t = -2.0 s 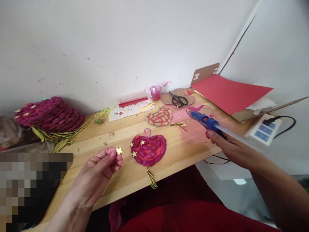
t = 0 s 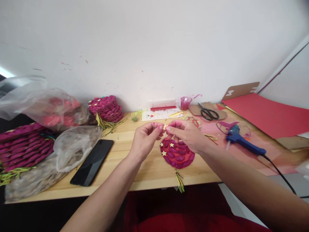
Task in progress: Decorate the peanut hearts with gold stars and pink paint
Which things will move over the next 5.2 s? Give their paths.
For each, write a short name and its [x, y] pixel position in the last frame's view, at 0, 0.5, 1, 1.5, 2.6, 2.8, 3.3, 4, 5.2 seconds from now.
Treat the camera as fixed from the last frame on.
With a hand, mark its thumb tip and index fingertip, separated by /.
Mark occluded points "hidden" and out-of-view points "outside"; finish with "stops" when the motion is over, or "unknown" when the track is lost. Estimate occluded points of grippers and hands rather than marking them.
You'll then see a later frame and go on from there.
right hand: [163, 128]/[167, 130] [166, 124]/[169, 127] [166, 125]/[171, 129] [167, 124]/[170, 127] [166, 125]/[169, 128] [168, 126]/[170, 128] stops

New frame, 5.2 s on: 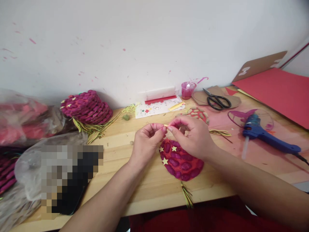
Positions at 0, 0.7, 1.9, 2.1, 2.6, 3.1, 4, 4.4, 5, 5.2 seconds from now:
small gold star: [167, 126] [167, 126] [168, 127] [166, 126] [168, 126] [168, 128] [167, 128] [168, 124] [165, 134] [165, 133]
left hand: [170, 127]/[165, 129] [170, 127]/[165, 130] [172, 128]/[165, 131] [170, 127]/[163, 131] [169, 126]/[165, 129] [170, 128]/[165, 130] [168, 125]/[164, 129] [166, 124]/[162, 128] [159, 108]/[156, 111] [161, 107]/[159, 109]
right hand: [169, 127]/[170, 130] [165, 127]/[169, 129] [166, 130]/[171, 131] [164, 129]/[169, 130] [166, 127]/[171, 129] [166, 131]/[171, 132] [167, 126]/[169, 127] [168, 122]/[172, 125] [164, 132]/[167, 135] [163, 131]/[168, 134]

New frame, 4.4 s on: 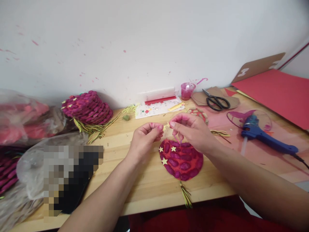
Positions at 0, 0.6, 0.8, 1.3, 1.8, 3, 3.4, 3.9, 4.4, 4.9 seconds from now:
blue hot glue gun: [254, 131] [254, 131] [254, 131] [254, 131] [254, 131] [254, 131] [254, 131] [256, 133] [269, 131] [260, 170]
small gold star: [168, 125] [165, 134] [165, 134] [165, 132] [169, 127] [165, 132] [161, 131] [165, 135] [169, 142] [172, 151]
left hand: [166, 125]/[162, 129] [159, 108]/[156, 112] [161, 108]/[159, 110] [159, 108]/[159, 108] [159, 131]/[163, 127] [164, 132]/[161, 134] [162, 132]/[156, 133] [165, 136]/[160, 136] [168, 143]/[164, 142] [170, 153]/[169, 153]
right hand: [168, 123]/[172, 125] [163, 132]/[167, 136] [163, 132]/[167, 135] [164, 130]/[168, 133] [166, 126]/[171, 128] [163, 127]/[168, 130] [205, 133]/[195, 130] [266, 139]/[269, 125] [276, 142]/[283, 125] [249, 186]/[243, 188]

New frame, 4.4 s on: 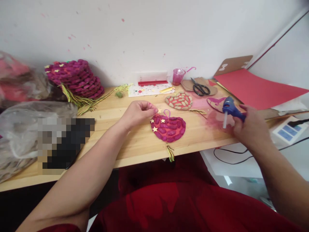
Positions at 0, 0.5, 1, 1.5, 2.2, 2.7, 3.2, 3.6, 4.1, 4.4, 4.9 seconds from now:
blue hot glue gun: [232, 109] [221, 123] [204, 130] [198, 133] [197, 130] [194, 130] [194, 130] [194, 130] [194, 130] [198, 121] [206, 115]
small gold star: [160, 111] [162, 119] [161, 120] [162, 121] [161, 123] [162, 124] [162, 125] [162, 125] [162, 125] [162, 124] [163, 133]
left hand: [160, 112]/[155, 113] [160, 121]/[159, 121] [162, 121]/[159, 121] [160, 123]/[159, 122] [158, 123]/[157, 120] [159, 125]/[158, 122] [158, 125]/[159, 126] [159, 125]/[159, 125] [158, 126]/[159, 126] [158, 125]/[158, 126] [160, 132]/[160, 133]
right hand: [235, 115]/[241, 104] [213, 133]/[209, 139] [191, 143]/[192, 142] [188, 141]/[194, 151] [187, 137]/[194, 149] [186, 139]/[198, 150] [187, 137]/[197, 149] [186, 137]/[198, 149] [186, 137]/[202, 150] [191, 126]/[197, 145] [200, 117]/[195, 125]

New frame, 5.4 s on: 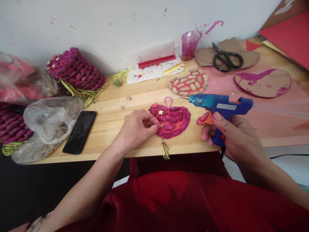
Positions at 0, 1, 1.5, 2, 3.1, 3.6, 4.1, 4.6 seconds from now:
magenta peanut heart with stars and tassel: [169, 121] [169, 121] [169, 121] [169, 121] [169, 121] [169, 121] [169, 121] [166, 133]
left hand: [156, 125]/[157, 127] [146, 133]/[160, 127] [152, 134]/[162, 126] [153, 134]/[162, 125] [152, 134]/[162, 125] [151, 136]/[161, 129] [170, 155]/[168, 145] [158, 165]/[159, 168]

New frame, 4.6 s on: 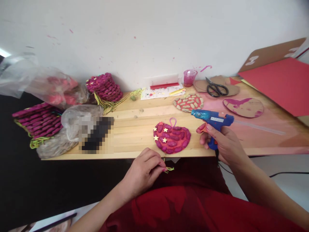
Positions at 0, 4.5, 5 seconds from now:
blue hot glue gun: [215, 119] [220, 120] [226, 121]
magenta peanut heart with stars and tassel: [172, 138] [96, 77] [96, 77]
right hand: [204, 125]/[201, 129] [210, 124]/[203, 130] [215, 123]/[207, 125]

